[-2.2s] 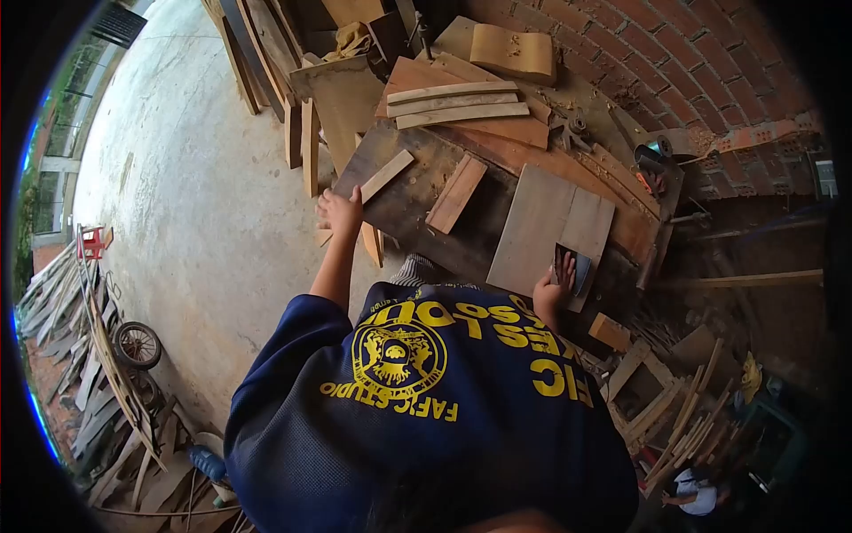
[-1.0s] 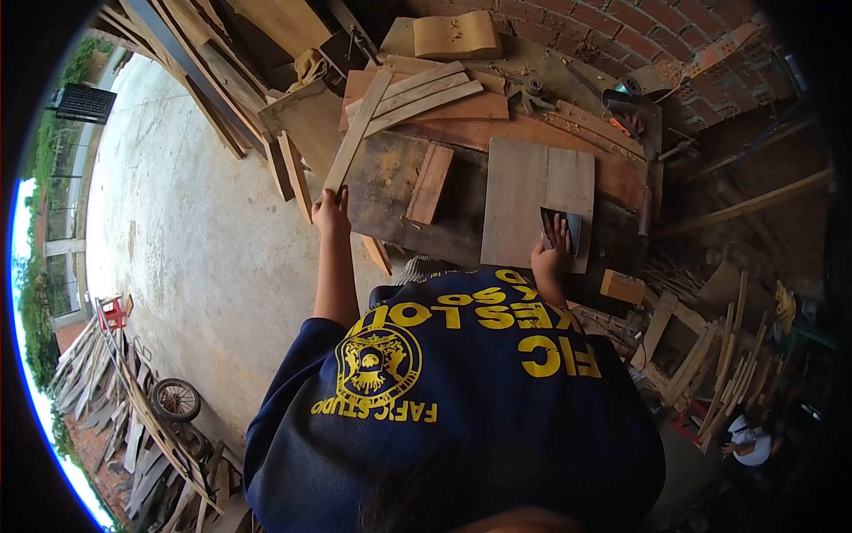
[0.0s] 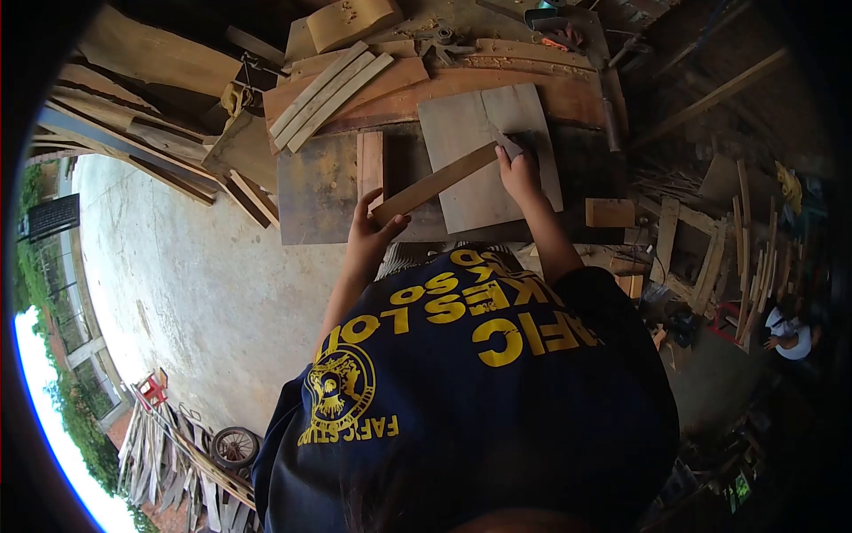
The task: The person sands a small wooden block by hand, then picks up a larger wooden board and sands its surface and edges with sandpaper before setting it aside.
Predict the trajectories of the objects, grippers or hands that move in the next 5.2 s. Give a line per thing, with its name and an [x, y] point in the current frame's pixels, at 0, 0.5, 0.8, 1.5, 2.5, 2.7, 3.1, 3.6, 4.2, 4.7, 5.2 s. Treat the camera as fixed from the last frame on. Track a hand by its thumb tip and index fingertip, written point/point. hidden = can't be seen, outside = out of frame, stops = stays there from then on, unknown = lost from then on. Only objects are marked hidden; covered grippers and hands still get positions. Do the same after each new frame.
narrow wooden slat: [437, 183] [445, 193] [446, 195] [472, 179] [455, 182] [456, 185] [457, 185] [460, 180] [458, 187] stops
folded sandpaper sheet: [514, 147] [504, 143] [490, 145] [453, 188] [496, 147] [475, 160] [466, 163] [488, 157] [498, 159] [516, 143] [502, 122]
left hand: [395, 215]/[383, 202] [411, 239]/[398, 219] [416, 240]/[402, 221] [426, 221]/[408, 216] [431, 220]/[415, 202] [434, 222]/[415, 203] [433, 223]/[413, 204] [434, 214]/[419, 196] [431, 229]/[412, 209] [431, 231]/[406, 217] [426, 221]/[414, 240]
right hand: [499, 148]/[506, 139] [489, 157]/[496, 170] [481, 157]/[491, 175] [451, 212]/[444, 193] [482, 162]/[479, 143] [468, 186]/[462, 161] [463, 195]/[455, 170] [485, 182]/[476, 161] [486, 173]/[488, 161] [510, 151]/[512, 148] [500, 127]/[500, 135]

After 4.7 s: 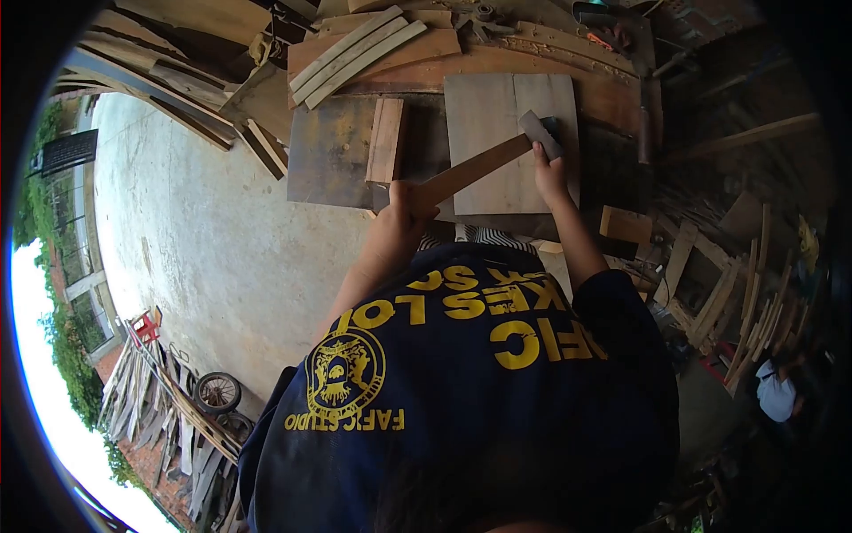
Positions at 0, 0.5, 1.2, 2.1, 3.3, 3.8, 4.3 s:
narrow wooden slat: [474, 168] [473, 172] [457, 176] [484, 179] [484, 164] [479, 164] [498, 142]
folded sandpaper sheet: [542, 135] [532, 110] [459, 143] [511, 128] [540, 115] [507, 128] [472, 153]
left hand: [434, 211]/[410, 193] [430, 200]/[415, 217] [407, 189]/[441, 175] [457, 209]/[477, 187] [442, 201]/[456, 183] [430, 198]/[448, 187] [443, 187]/[453, 174]
right hand: [534, 142]/[537, 138] [528, 115]/[527, 123] [460, 162]/[459, 157] [510, 138]/[507, 143] [533, 127]/[532, 136] [501, 146]/[501, 146] [476, 188]/[462, 165]

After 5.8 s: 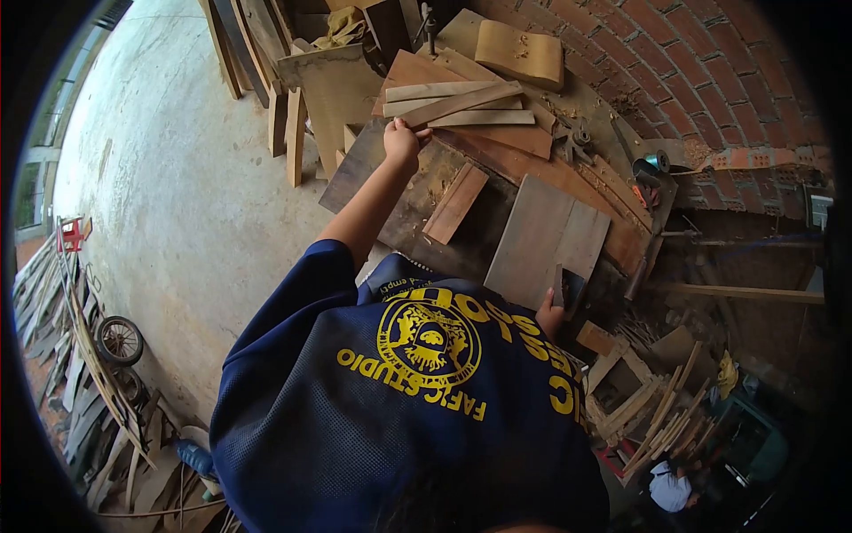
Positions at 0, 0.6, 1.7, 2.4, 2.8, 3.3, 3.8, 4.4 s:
folded sandpaper sheet: [568, 288] [558, 288] [543, 297] [542, 289] [547, 297] [551, 298] [564, 300] [596, 320]
wide orange-brown wooden board: hidden hidden [350, 196] [324, 234] [340, 287] [257, 285] [353, 144] [489, 212]
left hand: [397, 116]/[408, 118] [331, 138]/[335, 132] [354, 172]/[347, 173] [339, 241]/[340, 250] [338, 295]/[340, 303] [267, 315]/[271, 330] [198, 339]/[220, 301] [405, 245]/[407, 247]
right hand: [549, 290]/[558, 285] [543, 286]/[544, 294] [534, 295]/[541, 299] [531, 291]/[535, 293] [531, 300]/[535, 306] [545, 304]/[543, 303] [568, 305]/[558, 302] [591, 323]/[588, 318]

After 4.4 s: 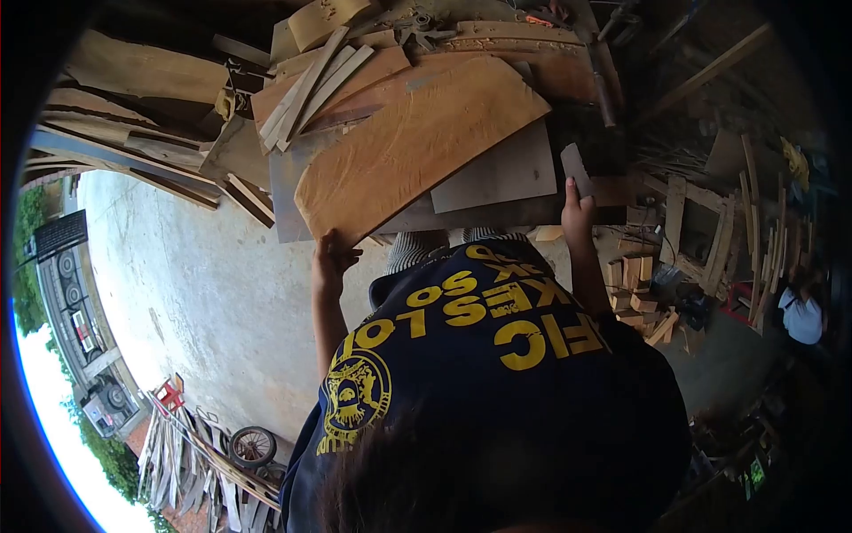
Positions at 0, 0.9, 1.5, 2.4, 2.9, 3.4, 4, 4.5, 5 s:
folded sandpaper sheet: [578, 172] [506, 85] [474, 84] [490, 87] [489, 87] [490, 86] [489, 86] [377, 146] [467, 72]
wide orange-brown wooden board: [418, 147] [419, 160] [415, 164] [405, 167] [408, 166] [412, 163] [419, 162] [432, 158] [425, 157]
left hand: [327, 232]/[341, 230] [354, 233]/[376, 253] [325, 190]/[332, 200] [322, 198]/[320, 187] [343, 180]/[331, 179] [349, 181]/[330, 178] [326, 174]/[329, 176] [319, 191]/[328, 200] [315, 189]/[326, 198]
right hand: [570, 178]/[570, 176] [481, 108]/[491, 84] [464, 93]/[481, 70] [466, 98]/[485, 92] [468, 97]/[487, 99] [470, 96]/[486, 102] [471, 98]/[485, 89] [372, 168]/[368, 150] [447, 83]/[461, 71]

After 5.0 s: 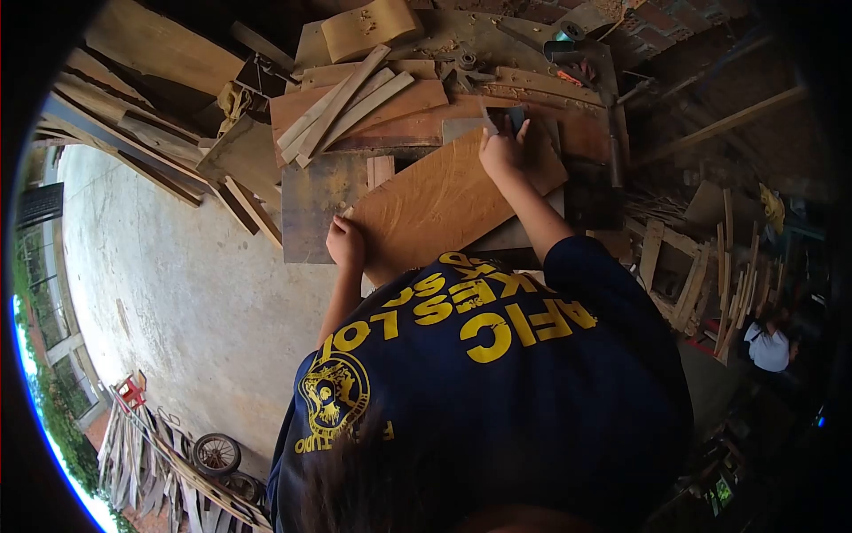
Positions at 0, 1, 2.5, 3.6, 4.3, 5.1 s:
folded sandpaper sheet: [502, 121] [423, 160] [559, 141] [510, 173] [489, 156] [451, 194]
left hand: [337, 215]/[345, 223] [334, 223]/[340, 223] [394, 213]/[364, 191] [428, 231]/[414, 191] [425, 227]/[411, 191] [394, 219]/[396, 212]
right hand: [484, 129]/[496, 118] [416, 185]/[410, 165] [536, 147]/[558, 128] [491, 182]/[491, 154] [469, 162]/[468, 136] [436, 215]/[412, 206]

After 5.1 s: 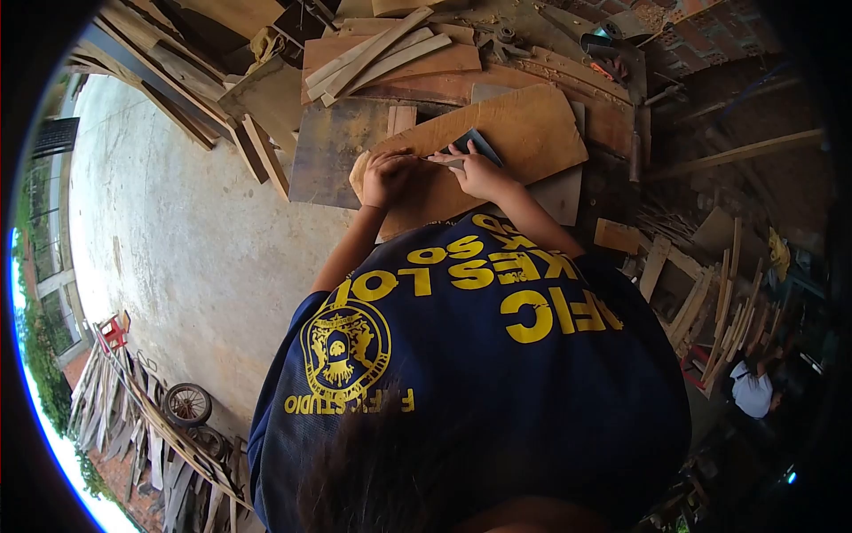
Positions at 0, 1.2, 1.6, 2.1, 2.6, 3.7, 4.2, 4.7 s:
folded sandpaper sheet: [471, 151] [439, 154] [425, 165] [431, 172] [435, 170] [426, 199] [485, 161] [539, 114]
left hand: [411, 165]/[413, 158] [389, 201]/[384, 197] [382, 216]/[378, 216] [403, 220]/[394, 218] [391, 209]/[388, 206] [380, 224]/[384, 222] stops
right hand: [452, 169]/[430, 156] [463, 199]/[402, 197] [432, 228]/[401, 215] [417, 237]/[406, 228] [436, 227]/[412, 211] [415, 232]/[395, 216] [463, 178]/[454, 155] [507, 103]/[511, 85]

